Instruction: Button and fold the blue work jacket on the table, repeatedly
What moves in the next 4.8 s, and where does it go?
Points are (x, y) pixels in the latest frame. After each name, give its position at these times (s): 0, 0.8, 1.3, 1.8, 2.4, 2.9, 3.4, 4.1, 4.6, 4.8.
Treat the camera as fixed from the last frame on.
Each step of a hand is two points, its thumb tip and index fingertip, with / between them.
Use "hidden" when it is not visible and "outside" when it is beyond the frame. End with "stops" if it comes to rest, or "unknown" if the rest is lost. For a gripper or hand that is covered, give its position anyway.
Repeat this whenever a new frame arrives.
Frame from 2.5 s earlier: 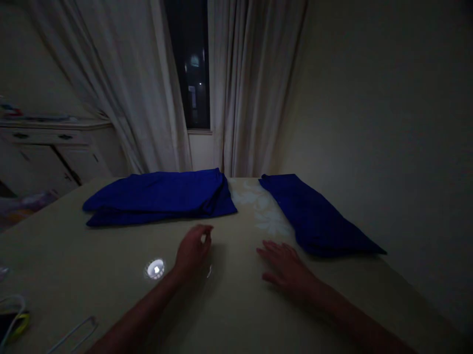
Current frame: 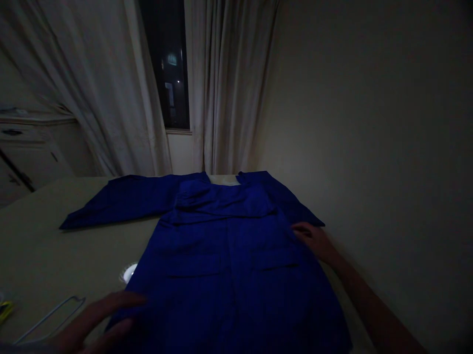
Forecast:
blue work jacket with neon chest stripes: (229, 264) (229, 257) (220, 257) (228, 258) (229, 250) (228, 248) (231, 240) (226, 240) (228, 250) (226, 260)
left hand: (146, 304)/(155, 286) (186, 292)/(195, 262) (185, 291)/(196, 263) (207, 259)/(206, 253) (204, 181)/(199, 176) (146, 179)/(140, 173) (224, 171)/(222, 171) (238, 206)/(236, 202) (232, 216)/(232, 211) (222, 236)/(228, 228)
right hand: (291, 231)/(288, 228) (288, 190)/(285, 193) (206, 208)/(205, 207) (319, 219)/(323, 221) (312, 223)/(315, 224) (312, 223)/(315, 226) (312, 224)/(315, 226) (312, 224)/(316, 225) (318, 221)/(321, 218) (297, 214)/(295, 214)

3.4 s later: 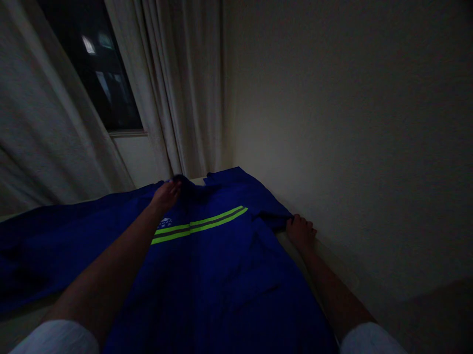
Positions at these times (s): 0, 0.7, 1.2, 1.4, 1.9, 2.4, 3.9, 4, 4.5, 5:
blue work jacket with neon chest stripes: (198, 267) (193, 267) (194, 283) (192, 300) (197, 296) (196, 297) (196, 299) (195, 301) (197, 294) (195, 305)
left hand: (178, 178)/(177, 178) (205, 218)/(203, 213) (193, 238)/(196, 227) (183, 267)/(193, 252) (181, 255)/(191, 247) (195, 249)/(198, 244) (191, 250)/(199, 248) (191, 249)/(200, 247) (190, 249)/(199, 242) (185, 269)/(195, 252)
right hand: (290, 219)/(294, 220) (290, 219)/(294, 220) (295, 216)/(298, 212) (272, 217)/(271, 215) (198, 248)/(195, 245) (203, 245)/(200, 243) (202, 250)/(200, 249) (203, 248)/(201, 247) (210, 241)/(208, 234) (207, 288)/(207, 282)

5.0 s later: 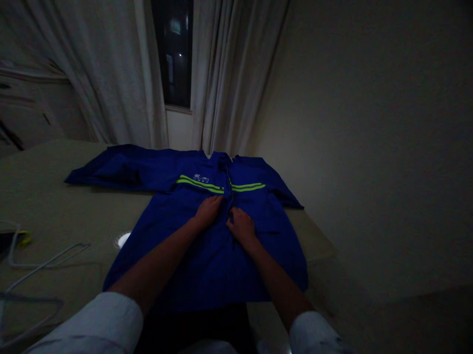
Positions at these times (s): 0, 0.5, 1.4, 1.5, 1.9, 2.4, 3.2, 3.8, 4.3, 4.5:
left hand: (218, 205)/(225, 199) (226, 215)/(228, 212) (223, 215)/(222, 217) (223, 215)/(222, 218) (223, 214)/(223, 216) (219, 215)/(225, 215) (221, 218)/(229, 219) (226, 231)/(230, 235) (225, 234)/(221, 238) (225, 236)/(226, 238)
right hand: (230, 219)/(230, 217) (233, 215)/(231, 212) (229, 215)/(227, 213) (230, 215)/(228, 213) (230, 215)/(229, 213) (229, 216)/(227, 214) (226, 235)/(226, 231) (236, 242)/(234, 241) (233, 234)/(233, 234) (235, 238)/(234, 236)

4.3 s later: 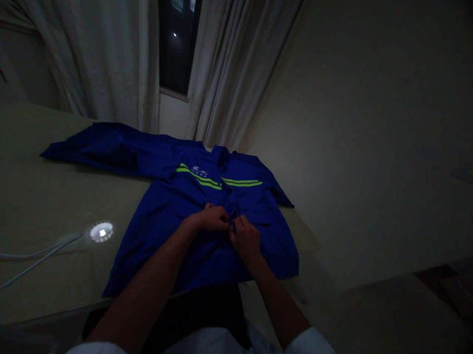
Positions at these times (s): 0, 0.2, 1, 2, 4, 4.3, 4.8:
left hand: (226, 226)/(222, 230) (226, 228)/(227, 230) (225, 231)/(230, 231) (224, 229)/(228, 234) (170, 154)/(166, 144) (179, 165)/(169, 160) (216, 156)/(208, 148)
right hand: (234, 227)/(233, 226) (235, 231)/(234, 229) (235, 232)/(234, 232) (249, 228)/(246, 222) (214, 196)/(215, 191) stops

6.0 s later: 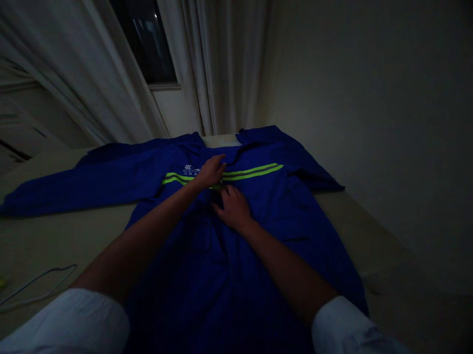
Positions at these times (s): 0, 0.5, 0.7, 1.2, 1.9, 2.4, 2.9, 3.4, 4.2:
left hand: (224, 165)/(226, 157) (217, 203)/(219, 200) (216, 209)/(222, 201) (221, 200)/(224, 202) (222, 201)/(227, 199) (226, 194)/(227, 194) (225, 193)/(227, 193) (224, 197)/(228, 194) (223, 196)/(227, 192)
right hand: (214, 201)/(218, 194) (233, 196)/(233, 187) (234, 202)/(234, 197) (233, 200)/(232, 191) (232, 197)/(234, 195) (230, 197)/(228, 196) stops

